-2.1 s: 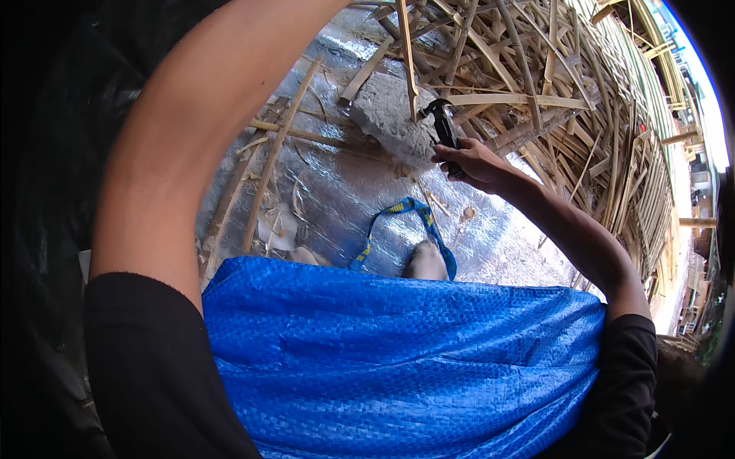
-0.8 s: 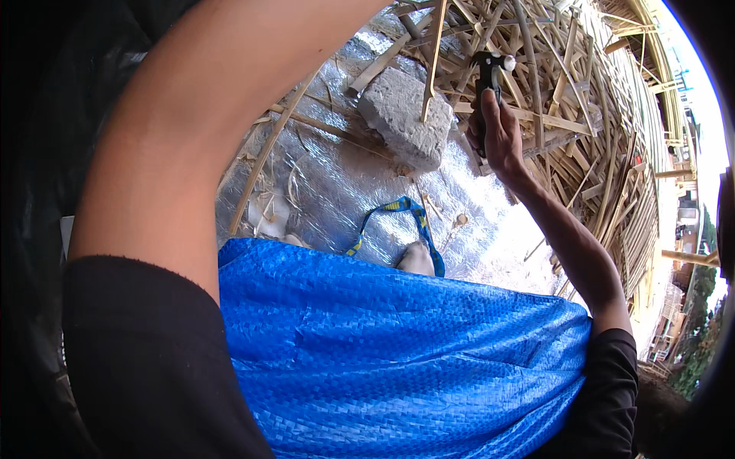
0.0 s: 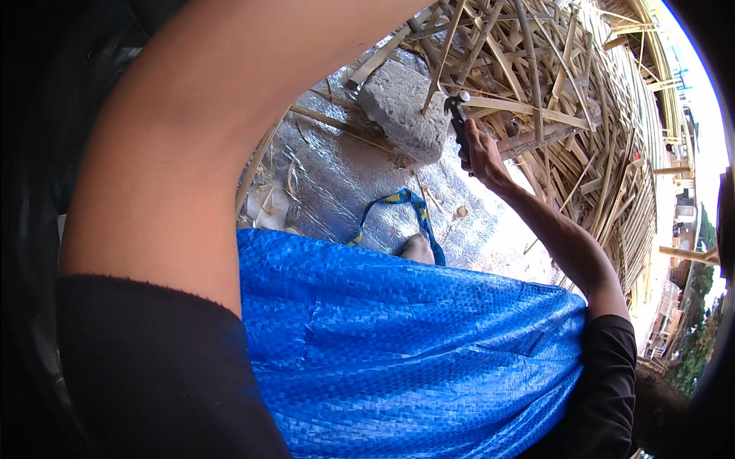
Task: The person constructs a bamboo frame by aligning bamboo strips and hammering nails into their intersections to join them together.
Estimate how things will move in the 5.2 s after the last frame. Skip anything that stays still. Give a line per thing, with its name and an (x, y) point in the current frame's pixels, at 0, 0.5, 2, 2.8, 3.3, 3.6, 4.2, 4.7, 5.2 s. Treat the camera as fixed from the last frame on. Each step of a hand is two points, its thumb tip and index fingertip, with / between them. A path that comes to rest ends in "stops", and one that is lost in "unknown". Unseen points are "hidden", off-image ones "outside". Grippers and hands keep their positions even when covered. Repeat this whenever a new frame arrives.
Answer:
black claw hammer: (461, 129) (465, 122) (456, 104) (506, 64) (482, 69) (464, 68) (437, 111) (443, 104) (443, 87)
long bamboo strip: (458, 14) (471, 18) outside outside (408, 9) outside (416, 12) outside outside
right hand: (471, 118)/(463, 146) (483, 115)/(461, 136) (451, 98)/(470, 122) (529, 46)/(490, 74) (499, 64)/(469, 93) (479, 60)/(468, 95) (422, 119)/(444, 137) (438, 120)/(458, 134) (435, 95)/(454, 116)

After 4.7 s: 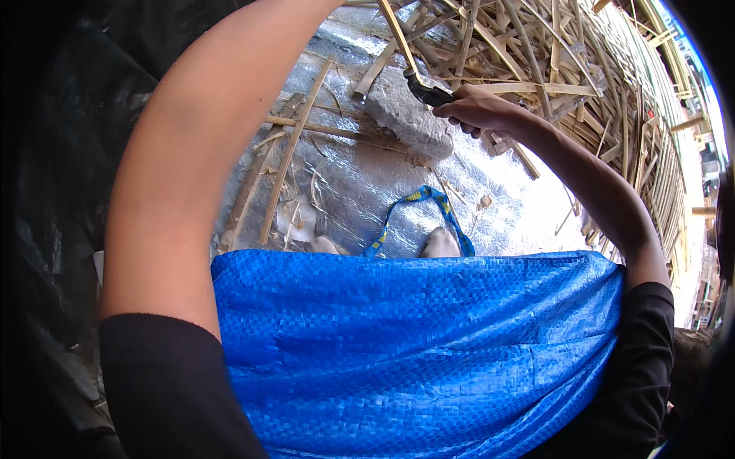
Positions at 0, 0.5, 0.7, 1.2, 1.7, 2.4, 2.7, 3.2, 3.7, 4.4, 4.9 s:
black claw hammer: (436, 99) (432, 82) (443, 54) outside outside hidden hidden hidden (562, 7) hidden (574, 21)
long bamboo strip: (385, 8) outside outside outside outside outside outside outside (415, 37) (461, 34) (481, 31)
left hand: outside outside outside outside outside outside outside outside outside outside outside/(531, 1)
right hand: (435, 114)/(456, 123) (426, 91)/(447, 106) (440, 72)/(455, 85) outside unknown

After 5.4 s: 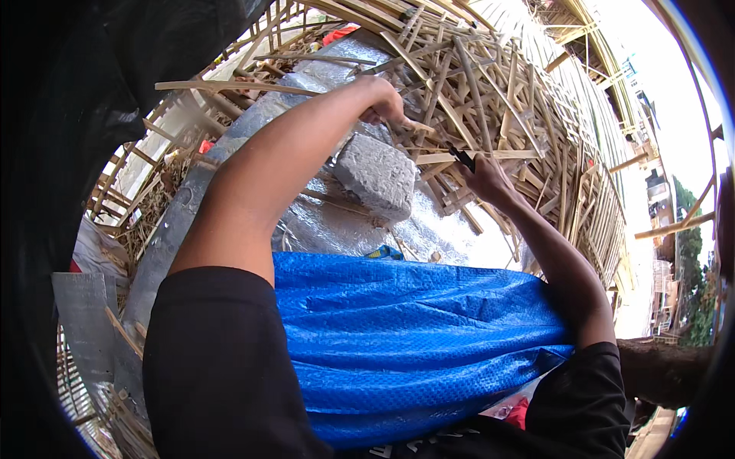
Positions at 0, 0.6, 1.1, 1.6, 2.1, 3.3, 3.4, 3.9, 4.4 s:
black claw hammer: (464, 160) (435, 97) (421, 147) (403, 184) (412, 141) (405, 179) (403, 178) (421, 186) (421, 186)
long bamboo strip: (316, 94) (319, 78) (337, 76) (319, 86) (309, 97) (286, 123) (286, 121) (378, 78) (367, 83)
left hand: (409, 127)/(377, 123) (368, 137)/(362, 141) (374, 133)/(361, 136) (375, 138)/(363, 139) (373, 139)/(355, 141) (371, 133)/(349, 136) (373, 130)/(351, 133) (388, 84)/(364, 86) (373, 70)/(335, 62)
right hand: (458, 166)/(476, 173) (434, 100)/(433, 121) (427, 138)/(428, 157) (401, 175)/(413, 196) (409, 139)/(422, 159) (401, 191)/(415, 183) (399, 192)/(413, 184) (419, 93)/(455, 77) (437, 90)/(426, 87)

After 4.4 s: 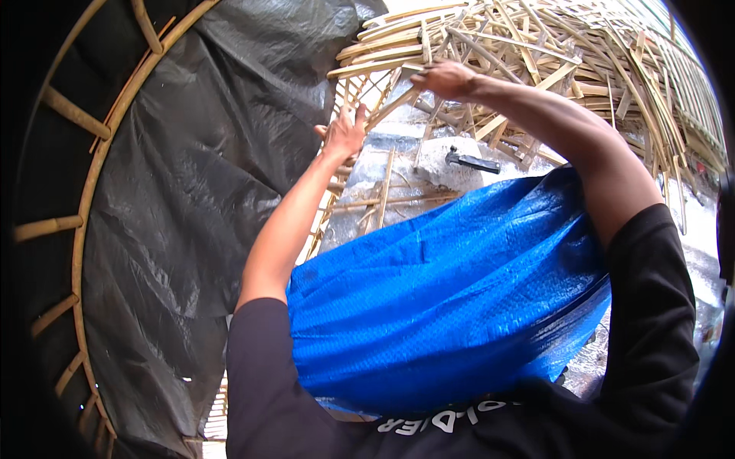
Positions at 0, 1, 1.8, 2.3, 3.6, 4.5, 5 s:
long bamboo strip: (381, 114) (363, 86) (382, 96) (391, 94) (381, 101) stops
left hand: (374, 104)/(359, 111) (313, 98)/(322, 97) (306, 105)/(333, 101) (317, 103)/(335, 100) (318, 106)/(332, 105) (318, 99)/(334, 98) (313, 100)/(332, 98)
right hand: (429, 83)/(427, 84) (467, 81)/(470, 81) (489, 101)/(490, 101) (495, 103)/(496, 105) (488, 113)/(491, 101) (488, 99)/(489, 99) (482, 104)/(487, 99)

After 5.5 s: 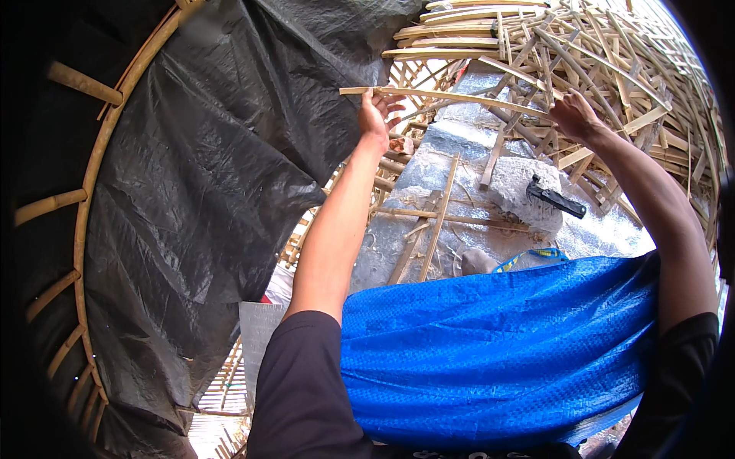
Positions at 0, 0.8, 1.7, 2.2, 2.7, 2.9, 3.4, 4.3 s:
long bamboo strip: (450, 96) (449, 96) (450, 98) (446, 104) (444, 113) (441, 119) (440, 113) (446, 119)
left hand: (369, 88)/(394, 88) (380, 84)/(397, 94) (386, 92)/(402, 97) (376, 95)/(391, 98) (375, 96)/(390, 94) (372, 99)/(385, 98) (361, 95)/(374, 93) (370, 94)/(382, 87)
right hand: (557, 128)/(558, 119) (559, 127)/(562, 119) (560, 117)/(560, 118) (558, 135)/(563, 126) (566, 140)/(565, 134) (568, 146)/(566, 141) (558, 163)/(540, 139) (529, 168)/(521, 160)

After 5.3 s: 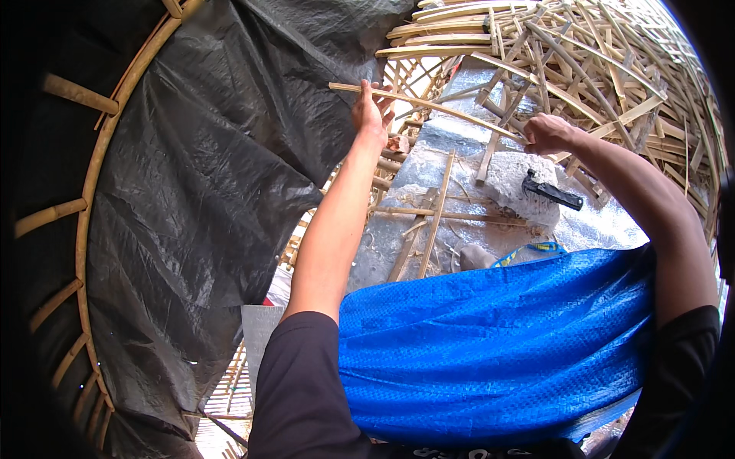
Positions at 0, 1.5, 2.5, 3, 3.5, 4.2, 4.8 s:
long bamboo strip: (436, 107) (451, 127) (449, 129) (450, 133) (446, 134) (447, 146) (429, 127)
left hand: (362, 81)/(375, 84) (403, 135)/(397, 124) (396, 112)/(398, 114) (386, 107)/(392, 113) (379, 107)/(390, 111) (370, 100)/(375, 105) (351, 70)/(364, 80)
right hand: (529, 152)/(534, 143) (543, 168)/(548, 148) (549, 173)/(552, 158) (552, 173)/(548, 162) (545, 197)/(559, 176) (558, 192)/(561, 183) (563, 201)/(568, 194)

